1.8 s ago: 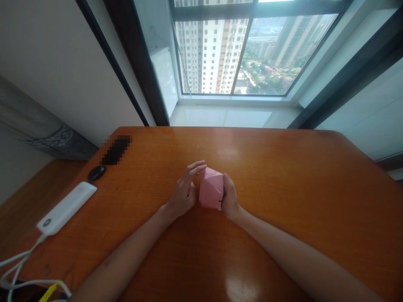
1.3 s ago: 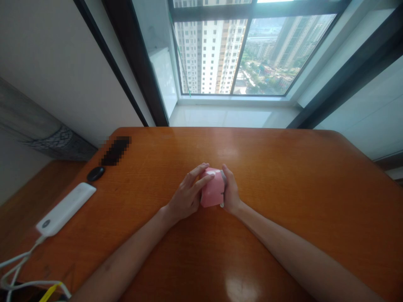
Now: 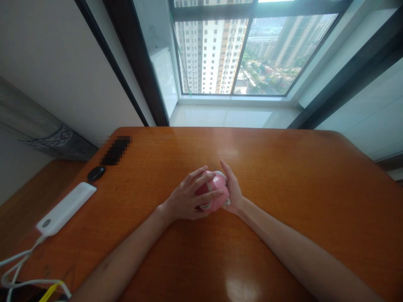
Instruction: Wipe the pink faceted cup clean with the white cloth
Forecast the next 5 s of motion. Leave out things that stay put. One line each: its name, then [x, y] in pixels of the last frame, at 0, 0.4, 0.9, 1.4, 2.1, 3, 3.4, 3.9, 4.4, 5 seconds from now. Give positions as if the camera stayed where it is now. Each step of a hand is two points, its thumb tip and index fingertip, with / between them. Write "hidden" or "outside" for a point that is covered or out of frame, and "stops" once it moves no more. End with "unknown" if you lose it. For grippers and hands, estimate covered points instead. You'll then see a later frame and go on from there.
pink faceted cup: [214, 191] [214, 191] [214, 191] [214, 191] [212, 188] [210, 191] [212, 191] [206, 194] stops
white cloth: [222, 177] [222, 177] [223, 177] [223, 177] [222, 178] [221, 204] [223, 180] [222, 190] [218, 215] [223, 185]
left hand: [211, 208]/[220, 194] [213, 209]/[222, 196] [213, 209]/[223, 197] [213, 209]/[223, 197] [218, 209]/[211, 168] [216, 231]/[210, 175] [214, 217]/[216, 184] [208, 214]/[206, 165] [214, 222]/[208, 178] [215, 237]/[209, 182]
right hand: [220, 159]/[207, 177] [221, 160]/[207, 181] [220, 160]/[208, 181] [220, 160]/[210, 181] [224, 168]/[209, 183] [220, 173]/[204, 187] [226, 164]/[212, 183] [213, 191]/[209, 197] [221, 177]/[205, 188] [225, 168]/[202, 185]

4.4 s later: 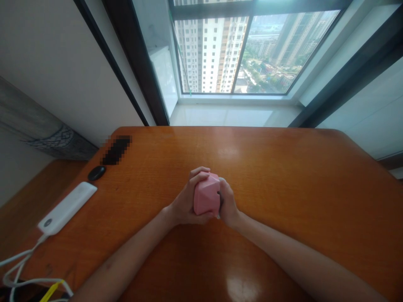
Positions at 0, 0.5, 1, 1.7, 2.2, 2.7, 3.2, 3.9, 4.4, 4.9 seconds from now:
white cloth: [218, 214] [223, 184] [221, 192] [220, 195] [222, 185] [222, 183] [216, 201] [218, 189] [218, 190] [213, 195]
left hand: [214, 221]/[208, 177] [216, 236]/[209, 181] [207, 210]/[209, 172] [204, 205]/[210, 174] [210, 215]/[211, 181] [214, 228]/[213, 186] [199, 212]/[203, 171] [206, 223]/[203, 172] [202, 214]/[203, 172] [200, 203]/[205, 174]
right hand: [222, 177]/[206, 188] [225, 168]/[202, 185] [210, 195]/[210, 205] [210, 201]/[211, 207] [220, 173]/[204, 189] [222, 164]/[203, 182] [217, 176]/[209, 196] [223, 165]/[204, 188] [212, 191]/[209, 202] [203, 203]/[208, 205]

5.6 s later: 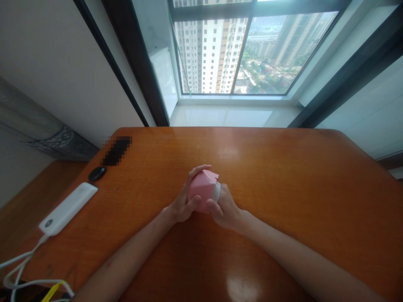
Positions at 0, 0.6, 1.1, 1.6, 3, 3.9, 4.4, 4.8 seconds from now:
pink faceted cup: [203, 191] [201, 191] [202, 191] [208, 190] [211, 187] stops
white cloth: [217, 192] [215, 192] [216, 191] [221, 186] [223, 203] stops
left hand: [199, 204]/[203, 166] [197, 199]/[204, 169] [202, 207]/[205, 173] [208, 210]/[206, 173] [215, 209]/[207, 168] [217, 207]/[211, 171] [214, 220]/[211, 172] [217, 208]/[210, 169]
right hand: [207, 198]/[209, 206] [204, 201]/[208, 204] [207, 194]/[205, 198] [221, 168]/[205, 186] [222, 169]/[212, 191] unknown

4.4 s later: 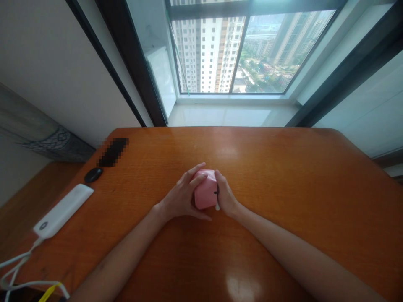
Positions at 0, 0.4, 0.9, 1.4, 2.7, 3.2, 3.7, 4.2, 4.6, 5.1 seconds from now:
white cloth: [217, 204] [218, 206] [219, 178] hidden [220, 178] [218, 180] [220, 179] stops
left hand: [210, 221]/[206, 173] [213, 209]/[206, 170] [212, 218]/[207, 170] [211, 208]/[208, 170] [210, 217]/[209, 171] [209, 198]/[207, 169] [213, 212]/[210, 172] [213, 191]/[206, 166] [214, 210]/[206, 165] [210, 205]/[204, 166]

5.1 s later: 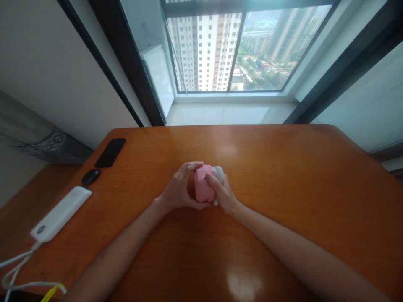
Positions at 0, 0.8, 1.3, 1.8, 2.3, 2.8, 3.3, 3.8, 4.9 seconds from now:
left hand: [209, 204]/[203, 165] [209, 207]/[204, 167] [206, 194]/[202, 165] [207, 210]/[203, 166] [210, 203]/[201, 166] [210, 196]/[201, 166] [208, 211]/[202, 164] [209, 207]/[203, 169] [208, 195]/[201, 165]

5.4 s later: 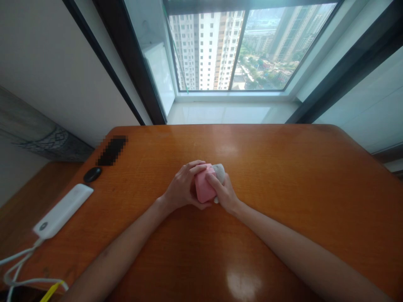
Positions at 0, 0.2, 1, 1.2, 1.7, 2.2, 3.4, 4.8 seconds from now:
left hand: [211, 204]/[207, 167] [212, 196]/[204, 165] [211, 205]/[206, 167] [213, 203]/[205, 167] [209, 186]/[201, 166] [209, 200]/[206, 169] [209, 191]/[204, 165] [208, 196]/[203, 165]

